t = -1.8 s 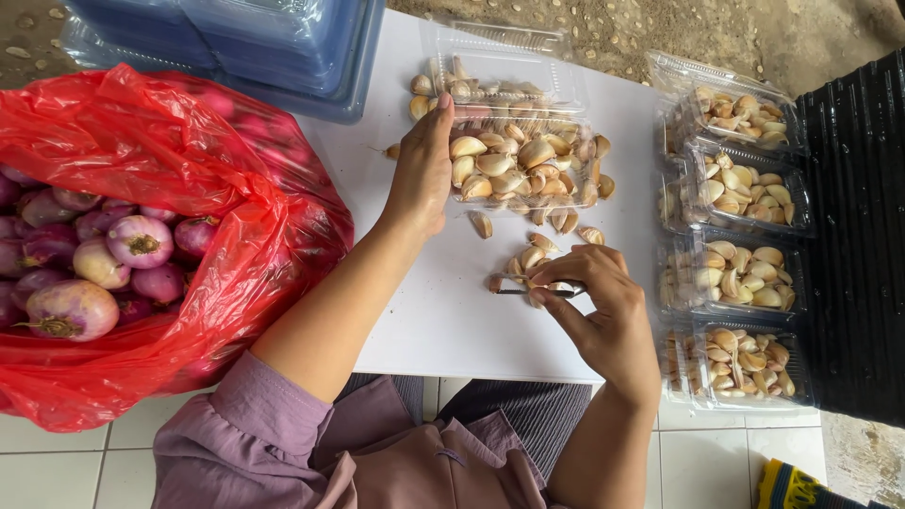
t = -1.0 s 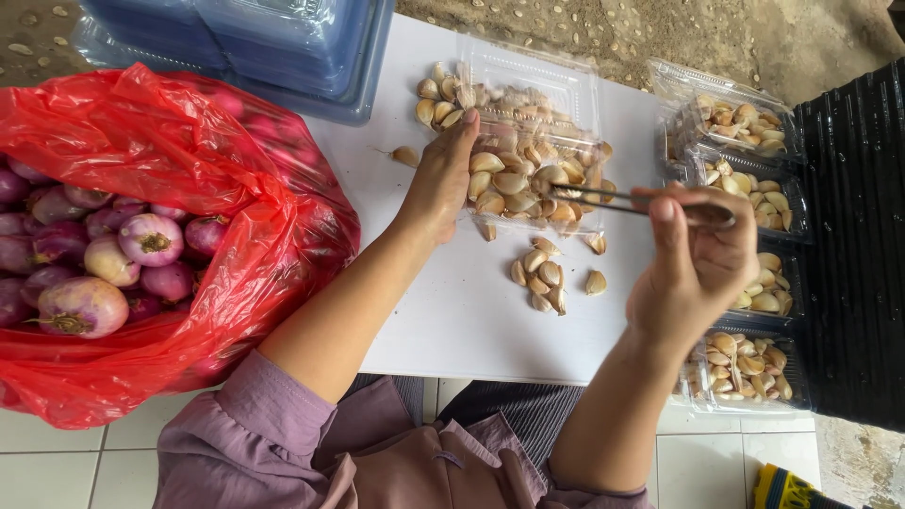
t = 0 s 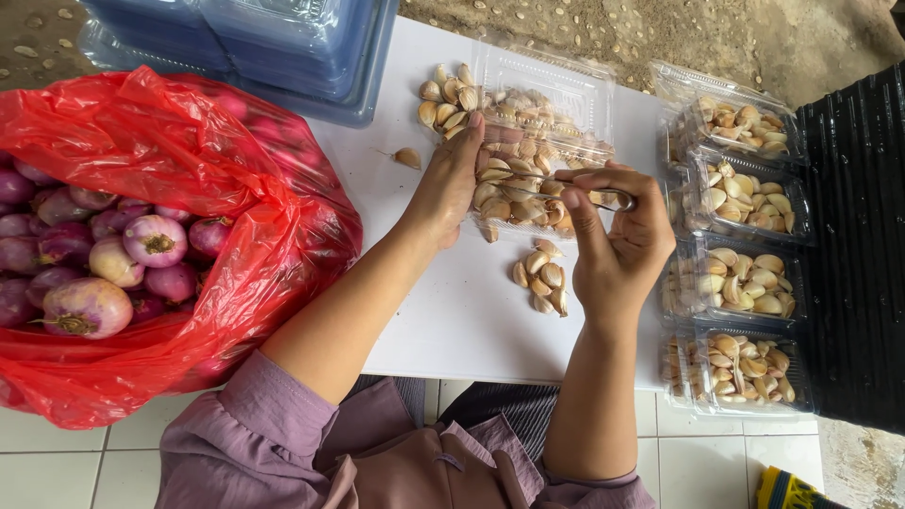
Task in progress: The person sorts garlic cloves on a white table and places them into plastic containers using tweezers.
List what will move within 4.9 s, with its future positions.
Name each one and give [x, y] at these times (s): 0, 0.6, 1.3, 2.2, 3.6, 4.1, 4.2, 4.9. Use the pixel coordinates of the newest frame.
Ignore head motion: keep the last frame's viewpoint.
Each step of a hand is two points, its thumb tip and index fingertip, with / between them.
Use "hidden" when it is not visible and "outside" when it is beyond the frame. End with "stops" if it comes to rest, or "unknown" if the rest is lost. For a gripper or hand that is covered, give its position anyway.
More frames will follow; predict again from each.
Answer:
metal tweezers: [566, 191] [668, 238] [620, 254] [617, 271] [587, 184] [641, 203] [685, 218] [666, 266]
clear clamshell container full of garlic: [540, 178] [527, 171] [510, 153] [510, 156] [530, 177] [530, 176] [529, 167] [524, 159]
tan garlic clove: [552, 274] [552, 274] [552, 274] [552, 274] [510, 187] hidden hidden hidden
left hand: [481, 115]/[512, 127] [452, 109]/[491, 128] [427, 101]/[440, 104] [432, 105]/[438, 102] [469, 107]/[497, 122] [472, 95]/[497, 114] [454, 110]/[486, 128] [448, 102]/[491, 118]
right hand: [564, 185]/[581, 185] [698, 226]/[716, 235] [622, 252]/[642, 243] [617, 256]/[636, 256] [601, 159]/[616, 161] [666, 192]/[679, 197] [714, 213]/[735, 220] [673, 259]/[690, 264]

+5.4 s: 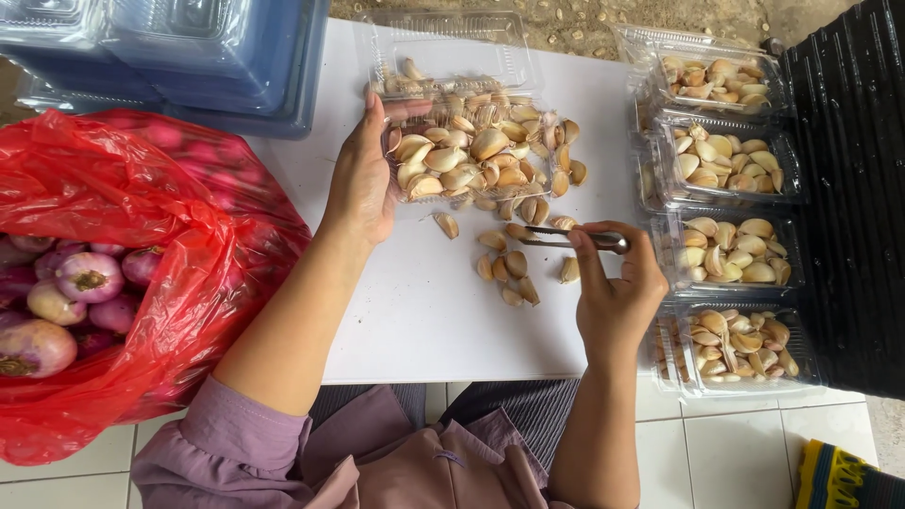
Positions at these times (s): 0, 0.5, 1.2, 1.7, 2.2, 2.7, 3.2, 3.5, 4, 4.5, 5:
metal tweezers: [574, 239] [626, 212] [634, 212] [608, 233] [571, 199] [562, 196] [569, 198] [572, 200] [662, 223] [596, 188] [635, 204]
clear clamshell container full of garlic: [468, 150] [470, 160] [471, 162] [466, 155] [450, 139] [447, 138] [446, 137] [444, 136] [450, 143] [468, 168] [466, 159]
tan garlic clove: [518, 232] [548, 181] hidden hidden hidden hidden hidden hidden hidden hidden hidden
pale garlic clove: hidden hidden hidden hidden hidden hidden [508, 205] [510, 209] [571, 187] [515, 158] hidden
left hand: [369, 100]/[423, 108] [397, 85]/[429, 101] [385, 90]/[429, 106] [369, 104]/[428, 113] [337, 96]/[404, 98] [334, 97]/[399, 97] [331, 99]/[393, 98] [333, 97]/[393, 99] [344, 101]/[374, 97] [387, 97]/[418, 115] [371, 99]/[400, 111]
right hand: [574, 234]/[590, 229] [647, 202]/[661, 210] [662, 207]/[674, 210] [618, 223]/[634, 227] [576, 187]/[591, 192] [570, 181]/[582, 184] [580, 180]/[590, 188] [580, 184]/[590, 188] [698, 209]/[704, 218] [616, 174]/[632, 185] [661, 196]/[665, 200]

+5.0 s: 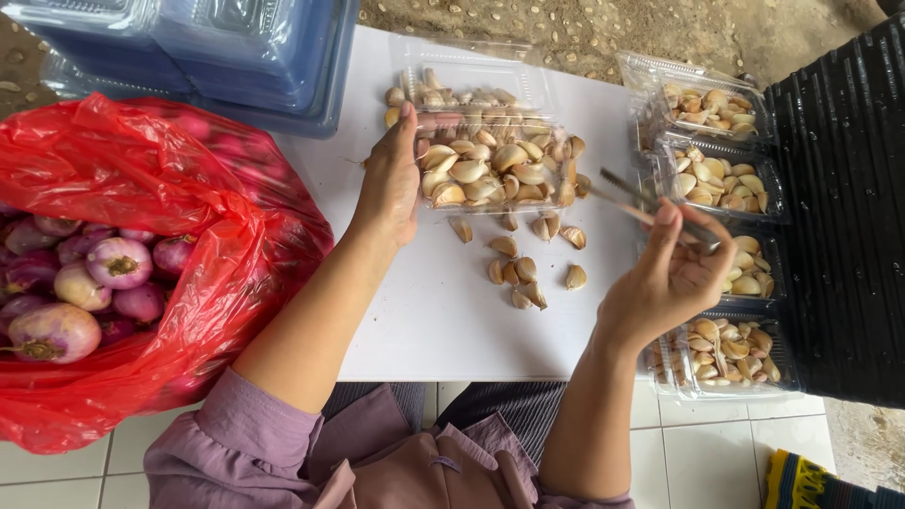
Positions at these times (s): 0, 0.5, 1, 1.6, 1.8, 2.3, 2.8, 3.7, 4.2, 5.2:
metal tweezers: [655, 211] [613, 268] [592, 264] stops
clear clamshell container full of garlic: [489, 164] [494, 165] [492, 177] [554, 214] [610, 239] [742, 313] [757, 357] stops
left hand: [406, 102]/[426, 116] [413, 96]/[458, 115] [433, 105]/[451, 132] [511, 136]/[507, 163] [556, 157]/[568, 177] [704, 262]/[707, 273] [731, 314]/[725, 278] [729, 311]/[720, 279] [587, 219]/[577, 187] [290, 53]/[272, 17]
right hand: [678, 205]/[680, 209] [605, 265]/[627, 270] [597, 279]/[612, 269] [664, 285]/[681, 252] [716, 300]/[722, 273] [839, 370]/[847, 350] [845, 403]/[859, 389] [869, 380]/outside [598, 213]/[626, 187] [478, 147]/[484, 127]

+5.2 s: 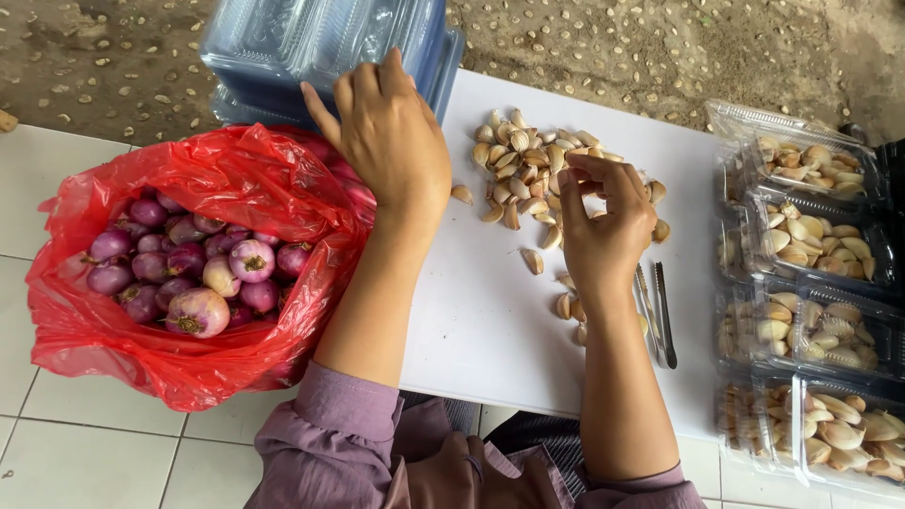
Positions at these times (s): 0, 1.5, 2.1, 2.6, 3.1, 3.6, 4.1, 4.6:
metal tweezers: [656, 314] [656, 314] [656, 314] [656, 314] [656, 314] [656, 314] [667, 301] [661, 226]
clear clamshell container, nearly empty: hidden [562, 157] [552, 170] [532, 218] [505, 256] [509, 248] stops
left hand: [405, 89]/[396, 60] [565, 238]/[562, 233] [551, 189]/[571, 197] [537, 279]/[538, 282] [510, 318]/[511, 304] [568, 296]/[545, 254] [494, 201]/[471, 157] [488, 202]/[475, 162]
right hand: [565, 179]/[573, 162] [658, 158]/[653, 148] [635, 156]/[634, 148] [701, 147]/[676, 148] [709, 153]/[694, 150] [712, 252]/[716, 238] [671, 332]/[688, 306] [670, 227]/[690, 217]

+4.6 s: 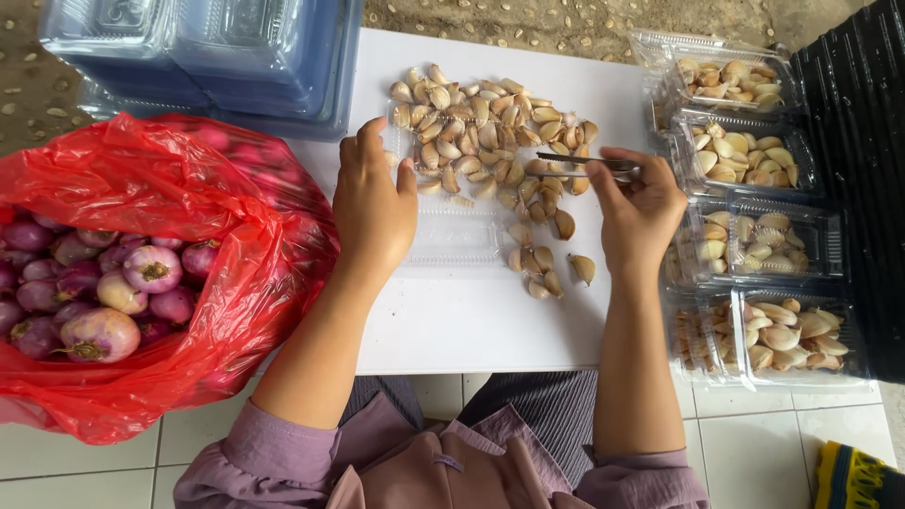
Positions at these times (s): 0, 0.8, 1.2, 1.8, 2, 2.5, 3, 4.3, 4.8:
metal tweezers: [583, 167] [631, 181] [620, 176] [595, 174] [589, 173] [594, 170] [600, 174] [512, 211] [458, 220]
plump garlic clove: hidden hidden hidden [537, 169] [537, 169] [547, 176] [559, 171] [456, 223] [407, 246]
left hand: [404, 167]/[382, 125] [389, 161]/[379, 133] [388, 162]/[383, 140] [380, 167]/[373, 143] [379, 169]/[374, 142] [382, 172]/[381, 145] [384, 172]/[379, 145] [382, 158]/[384, 140] [379, 169]/[382, 141]
right hand: [591, 166]/[608, 153] [660, 166]/[657, 175] [654, 162]/[650, 166] [619, 163]/[621, 165] [601, 166]/[605, 166] [609, 161]/[618, 162] [611, 164]/[622, 165] [532, 205]/[544, 189] [477, 219]/[486, 199]

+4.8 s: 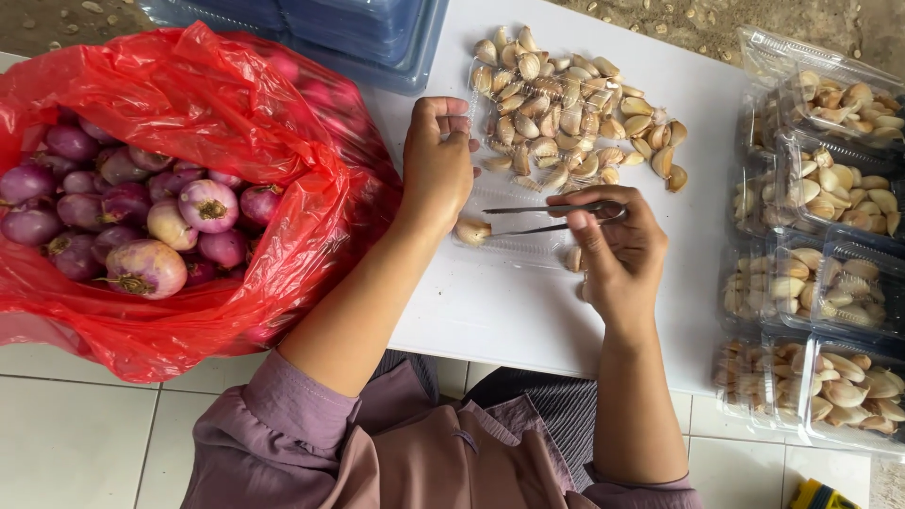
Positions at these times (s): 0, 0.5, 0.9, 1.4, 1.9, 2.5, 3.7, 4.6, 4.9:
metal tweezers: [554, 218] [585, 214] [714, 233] [696, 242] [573, 231] [544, 224] [557, 215] [678, 228] [704, 237]
tan garlic clove: hidden hidden [620, 209] [628, 210] [505, 219] [485, 214] [473, 208] stops
right hand: [570, 219]/[582, 198] [604, 214]/[618, 202] [750, 222]/[758, 227] [721, 230]/[729, 232] [578, 229]/[587, 230] [551, 222]/[560, 217] [571, 213]/[578, 211] [692, 220]/[703, 228] [741, 237]/[745, 239]

